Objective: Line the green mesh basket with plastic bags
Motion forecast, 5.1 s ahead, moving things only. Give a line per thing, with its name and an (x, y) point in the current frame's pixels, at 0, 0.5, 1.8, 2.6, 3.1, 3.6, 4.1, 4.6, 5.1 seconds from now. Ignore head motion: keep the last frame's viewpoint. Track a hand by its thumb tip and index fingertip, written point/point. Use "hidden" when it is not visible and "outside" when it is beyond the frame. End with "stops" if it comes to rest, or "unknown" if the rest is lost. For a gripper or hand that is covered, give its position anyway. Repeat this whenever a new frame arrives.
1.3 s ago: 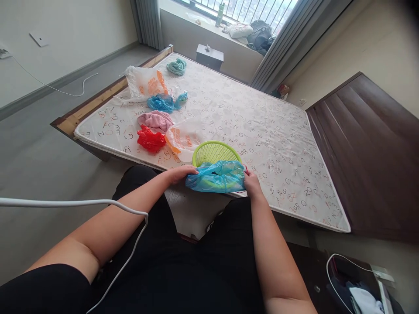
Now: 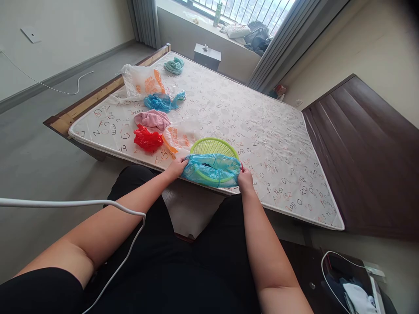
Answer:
green mesh basket: (215, 157) (215, 157) (215, 157) (215, 157) (215, 157) (215, 157) (215, 157) (215, 157) (210, 173)
left hand: (191, 160)/(192, 162) (188, 164)/(191, 163) (193, 165)/(194, 166) (192, 159)/(192, 161) (193, 156)/(192, 155) stops

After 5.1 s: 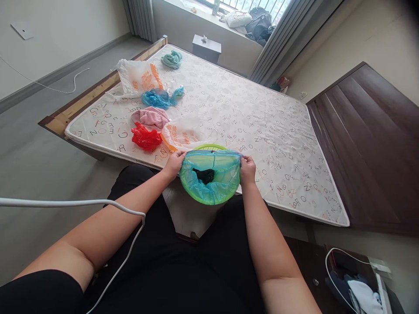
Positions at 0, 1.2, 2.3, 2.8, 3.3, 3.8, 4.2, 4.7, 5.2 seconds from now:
blue plastic bag with red drawstring: (210, 175) (210, 174) (209, 176) (209, 178) (207, 174) (218, 155) (218, 156) (222, 158) (219, 161)
green mesh basket: (210, 174) (209, 172) (209, 175) (209, 177) (206, 175) (218, 160) (220, 159) stops
left hand: (189, 152)/(190, 155) (190, 152)/(190, 153) (193, 155)/(189, 157) (194, 157)/(188, 161) (183, 151)/(183, 154) (197, 159)/(192, 161) (196, 157)/(193, 159) (199, 157)/(196, 157) (200, 162)/(197, 164)
right hand: (241, 155)/(242, 158) (243, 156)/(243, 158) (238, 154)/(237, 159) (236, 156)/(234, 160) (234, 160)/(232, 159) (243, 161)/(235, 165) (234, 171)/(232, 173) (243, 169)/(242, 168) (236, 173)/(239, 171)

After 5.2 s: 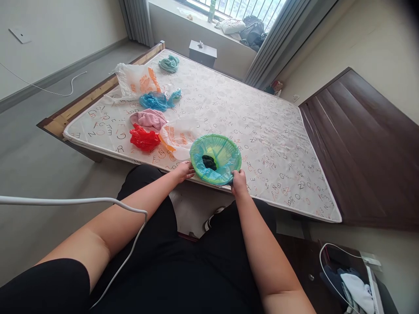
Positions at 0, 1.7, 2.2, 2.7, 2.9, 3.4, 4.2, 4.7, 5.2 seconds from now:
left hand: (198, 161)/(195, 163) (192, 155)/(190, 155) unknown
right hand: (232, 171)/(235, 170) (235, 166)/(238, 167) (236, 165)/(238, 167) (236, 164)/(238, 166) (236, 164)/(237, 166) (236, 164)/(237, 166) (248, 164)/(249, 165) (243, 165)/(241, 163) (237, 164)/(238, 166)

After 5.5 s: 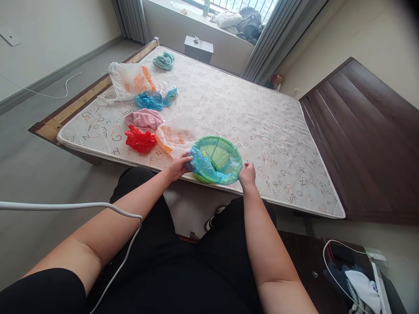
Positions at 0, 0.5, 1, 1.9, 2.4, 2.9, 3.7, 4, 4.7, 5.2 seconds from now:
left hand: (193, 158)/(195, 154) (194, 158)/(196, 155) (196, 161)/(199, 156) (189, 153)/(199, 154) (195, 160)/(199, 159) (198, 163)/(202, 159) (189, 152)/(191, 150) (191, 154)/(194, 151) (192, 156)/(196, 152) (181, 146)/(183, 151)
right hand: (241, 165)/(242, 166) (235, 162)/(233, 159) (237, 161)/(236, 159) (240, 156)/(241, 152) (245, 154)/(242, 154) (221, 162)/(219, 159) (252, 154)/(251, 160) (232, 160)/(237, 157) (245, 152)/(243, 154) (270, 151)/(263, 153)

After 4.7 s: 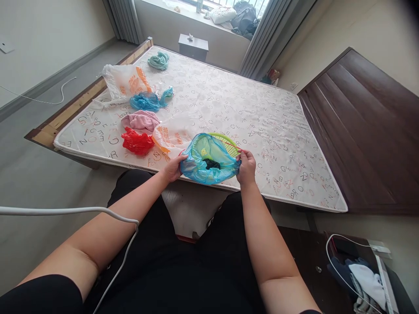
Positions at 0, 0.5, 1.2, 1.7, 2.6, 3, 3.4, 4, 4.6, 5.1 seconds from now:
blue plastic bag with red drawstring: (209, 161) (213, 154) (212, 161) (208, 162) (223, 175) (223, 175) (231, 182) (222, 175) (207, 179) (209, 180)
left hand: (189, 156)/(193, 152) (178, 147)/(180, 151) (179, 117)/(183, 130) (191, 82)/(199, 104) (230, 146)/(223, 146) (223, 152)/(223, 151) (230, 169)/(222, 175) (220, 152)/(217, 156) (211, 144)/(209, 148) (218, 167)/(214, 171)
right hand: (242, 150)/(240, 152) (267, 147)/(260, 150) (256, 124)/(243, 124) (206, 147)/(205, 149) (240, 131)/(236, 137) (254, 125)/(243, 121) (222, 143)/(213, 151) (226, 149)/(225, 146) (213, 159)/(214, 162) (212, 155)/(207, 153)

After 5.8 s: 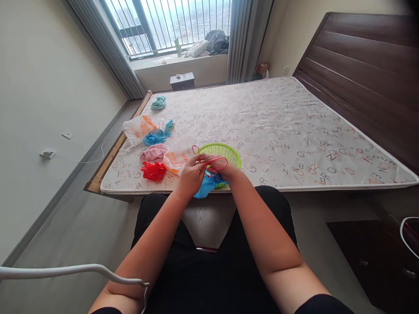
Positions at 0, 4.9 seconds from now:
blue plastic bag with red drawstring: (208, 185) (124, 171)
green mesh basket: (219, 160) (210, 175)
left hand: (205, 166)/(209, 166) (183, 165)/(190, 168)

